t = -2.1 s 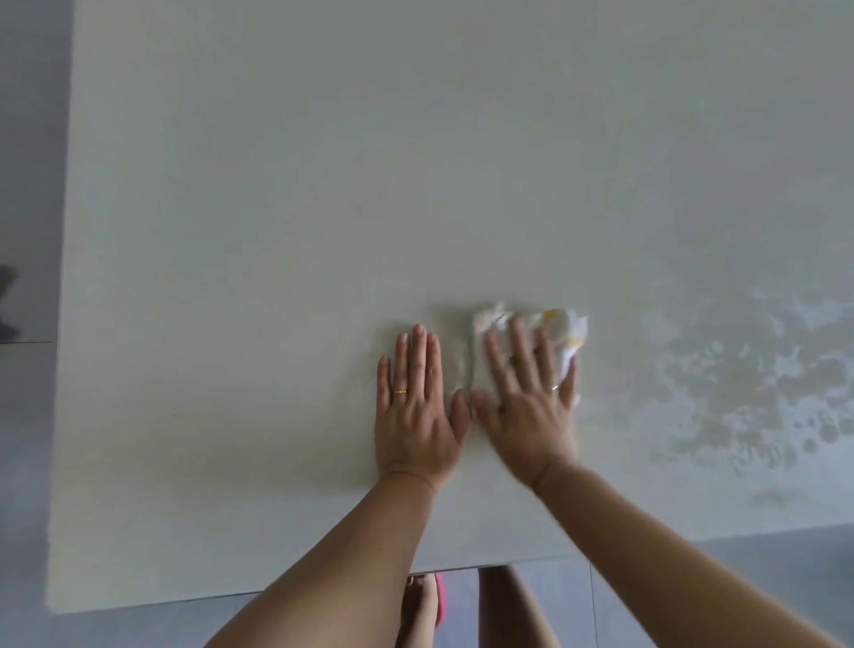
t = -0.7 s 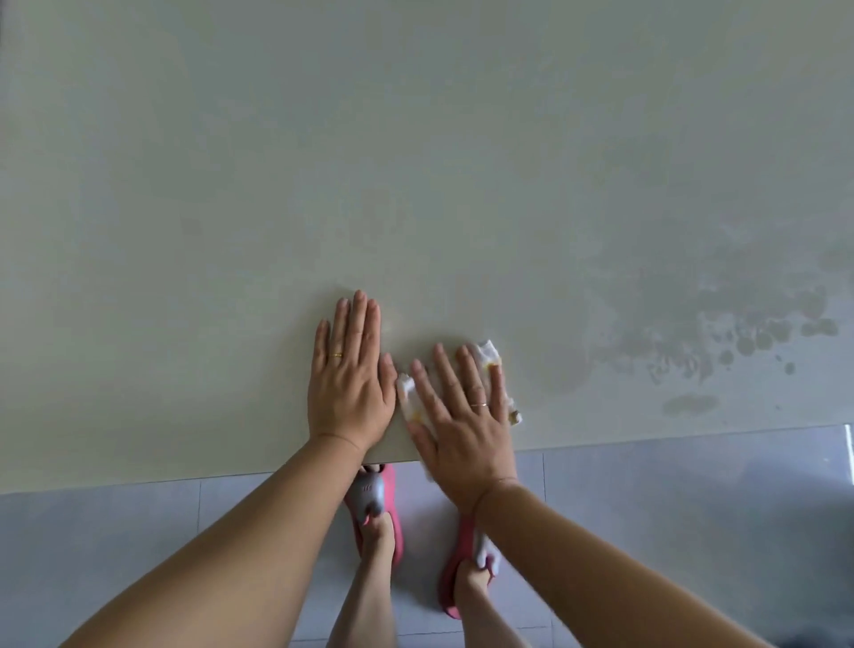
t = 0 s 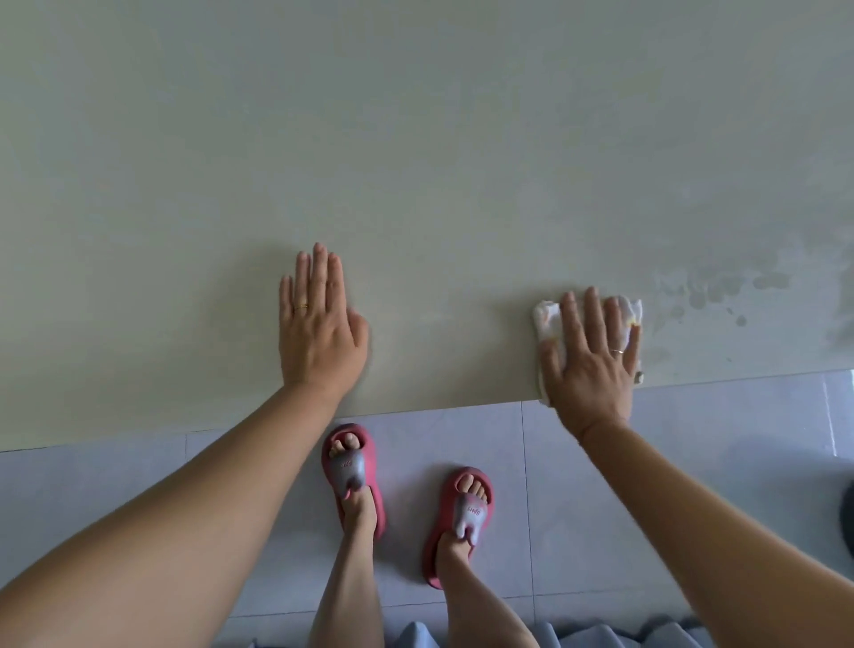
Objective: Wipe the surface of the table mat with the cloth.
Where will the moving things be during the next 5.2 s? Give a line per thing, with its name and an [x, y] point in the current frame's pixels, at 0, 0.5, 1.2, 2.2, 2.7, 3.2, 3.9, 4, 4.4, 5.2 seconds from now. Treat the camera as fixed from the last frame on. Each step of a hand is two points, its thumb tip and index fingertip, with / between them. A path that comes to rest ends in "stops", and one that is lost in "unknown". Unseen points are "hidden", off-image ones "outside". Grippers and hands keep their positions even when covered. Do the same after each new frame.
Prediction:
white patterned cloth: [588, 345] [594, 329] [492, 289] [569, 181] [547, 150] [532, 105] [507, 44] [539, 25] outside outside
left hand: [348, 310]/[330, 261] [415, 303]/[377, 260] [411, 305]/[376, 262] [424, 265]/[393, 225] [439, 134]/[408, 95] [426, 128]/[402, 92] [424, 131]/[401, 98] [425, 132]/[402, 97] [424, 133]/[403, 99] [423, 11]/outside
right hand: [554, 338]/[574, 295] [556, 320]/[582, 279] [458, 310]/[455, 268] [531, 182]/[543, 146] [509, 147]/[529, 110] [493, 108]/[507, 72] [475, 56]/[470, 26] [507, 18]/outside outside outside

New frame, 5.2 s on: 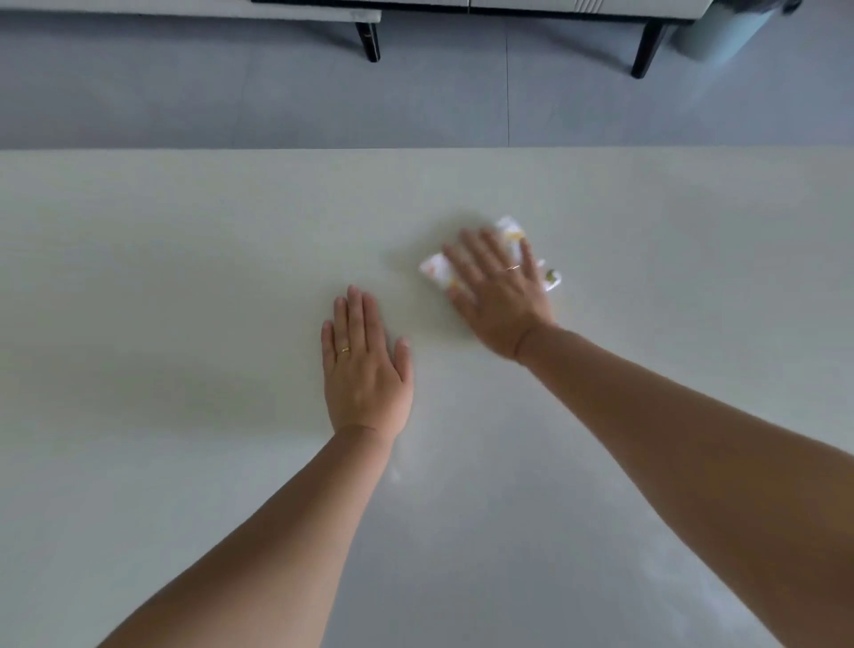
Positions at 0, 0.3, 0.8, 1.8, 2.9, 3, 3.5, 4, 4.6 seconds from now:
white patterned cloth: [490, 270] [421, 277] [405, 222] [489, 196] [641, 321] [681, 330] [684, 396] [658, 470] [627, 590]
left hand: [396, 334]/[361, 296] [398, 339]/[363, 301] [396, 342]/[363, 302] [398, 341]/[362, 301] [496, 461]/[464, 407] [494, 461]/[462, 407] [496, 463]/[462, 407] [496, 463]/[464, 407] [507, 496]/[480, 439]
right hand: [455, 284]/[451, 241] [382, 300]/[376, 255] [369, 245]/[361, 204] [462, 211]/[455, 175] [601, 328]/[601, 288] [639, 321]/[660, 287] [635, 384]/[662, 345] [602, 463]/[625, 418] [592, 620]/[578, 552]

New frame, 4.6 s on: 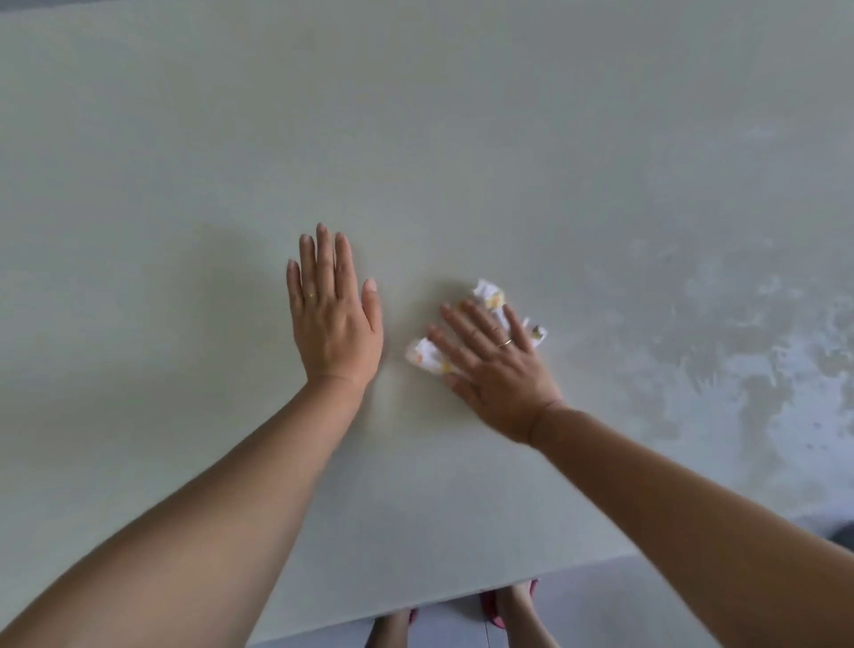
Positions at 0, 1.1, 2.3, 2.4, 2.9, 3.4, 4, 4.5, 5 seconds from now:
white patterned cloth: [478, 341] [579, 415] [547, 542] [567, 551] [622, 518] [647, 503] [702, 450] [697, 394] [693, 332]
left hand: [363, 280]/[334, 239] [403, 413]/[381, 366] [425, 529]/[395, 479] [424, 530]/[394, 480] [585, 474]/[592, 467] [610, 469]/[581, 480] [523, 446]/[477, 401] [510, 445]/[475, 400] [507, 446]/[473, 401]
right hand: [450, 367]/[439, 325] [533, 425]/[547, 375] [513, 551]/[505, 500] [538, 549]/[528, 504] [674, 494]/[603, 478] [685, 491]/[689, 489] [648, 479]/[636, 424] [642, 418]/[631, 372] [641, 342]/[632, 300]

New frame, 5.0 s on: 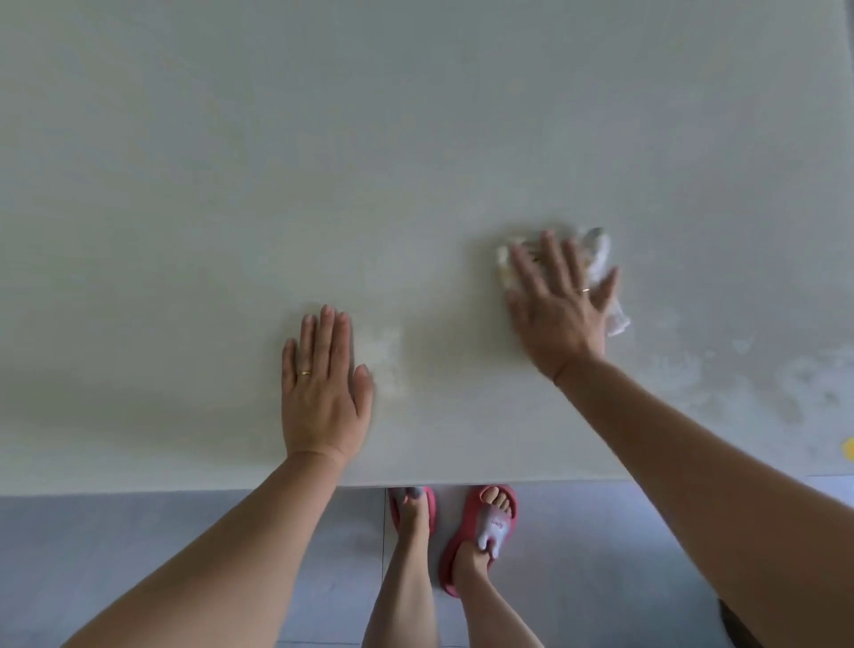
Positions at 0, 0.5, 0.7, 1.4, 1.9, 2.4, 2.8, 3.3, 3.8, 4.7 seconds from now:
white patterned cloth: [560, 287] [522, 262] [411, 294] [527, 164] [544, 116] [488, 90] [517, 48] [459, 8] outside outside
left hand: [354, 364]/[335, 319] [354, 367]/[337, 321] [355, 367]/[337, 321] [385, 171]/[363, 130] [377, 173]/[361, 133] [377, 178]/[362, 137] [382, 156]/[367, 117] [407, 86]/[380, 51] [407, 90]/[380, 54] [404, 96]/[378, 53]
right hand: [509, 290]/[510, 248] [473, 268]/[488, 219] [361, 320]/[360, 272] [487, 166]/[497, 127] [496, 113]/[516, 69] [438, 94]/[455, 47] [466, 35]/outside [414, 16]/outside [393, 2]/outside outside

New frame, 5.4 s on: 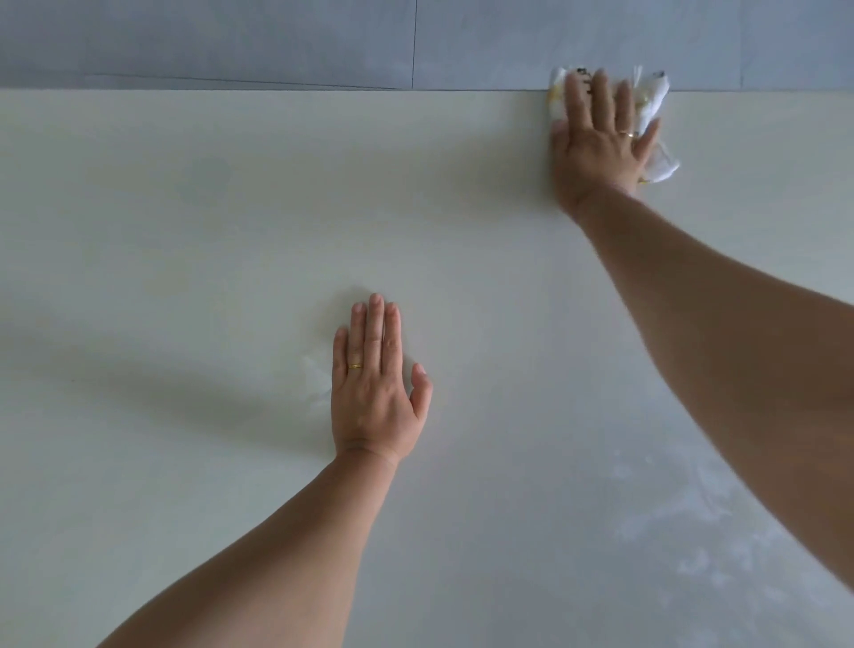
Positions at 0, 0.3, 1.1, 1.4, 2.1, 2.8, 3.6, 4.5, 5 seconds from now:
white patterned cloth: [611, 126] [567, 141] [554, 292] [694, 267] [621, 383] [628, 470] [689, 519] [719, 645] outside
left hand: [410, 360]/[383, 304] [409, 360]/[382, 306] [444, 386]/[418, 333] [504, 420]/[475, 366] [501, 422]/[475, 365] [502, 424]/[476, 365] [505, 436]/[482, 383] [538, 608]/[523, 549] [541, 612]/[527, 558]
right hand: [564, 117]/[580, 72] [522, 162]/[519, 116] [504, 309]/[509, 257] [651, 262]/[669, 218] [583, 413]/[578, 362] [569, 469]/[598, 420] [639, 524]/[656, 476] outside/[674, 595] outside

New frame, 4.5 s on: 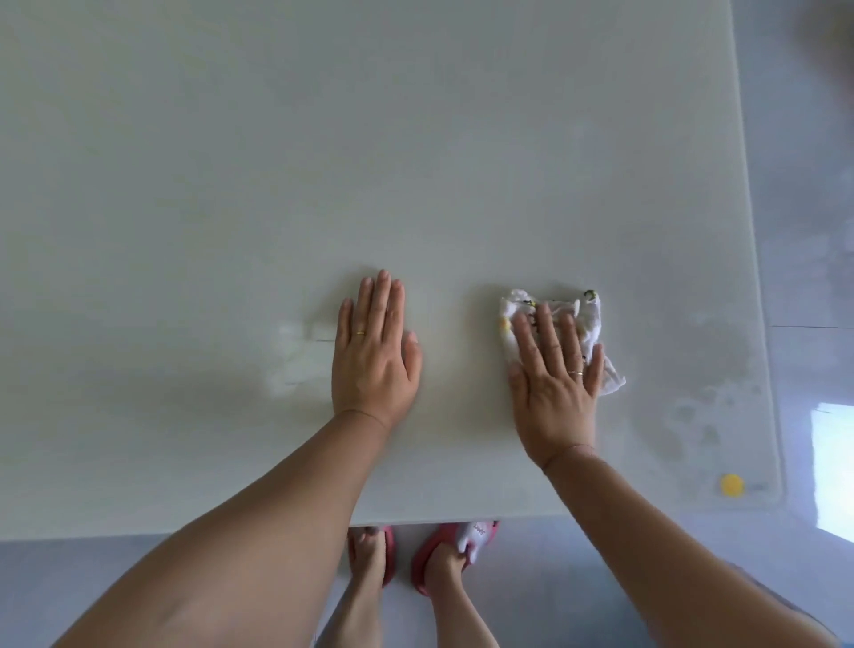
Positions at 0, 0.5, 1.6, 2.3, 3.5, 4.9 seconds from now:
white patterned cloth: [558, 343] [482, 415] [523, 477] [676, 437] [641, 293] [657, 134]
left hand: [404, 331]/[392, 285] [406, 334]/[394, 288] [409, 413]/[402, 361] [512, 352]/[492, 305] [511, 347]/[488, 304] [516, 203]/[481, 165]
right hand: [519, 359]/[524, 313] [440, 423]/[451, 373] [496, 497]/[492, 446] [636, 429]/[662, 384] [602, 306]/[607, 259] [618, 134]/[635, 91]

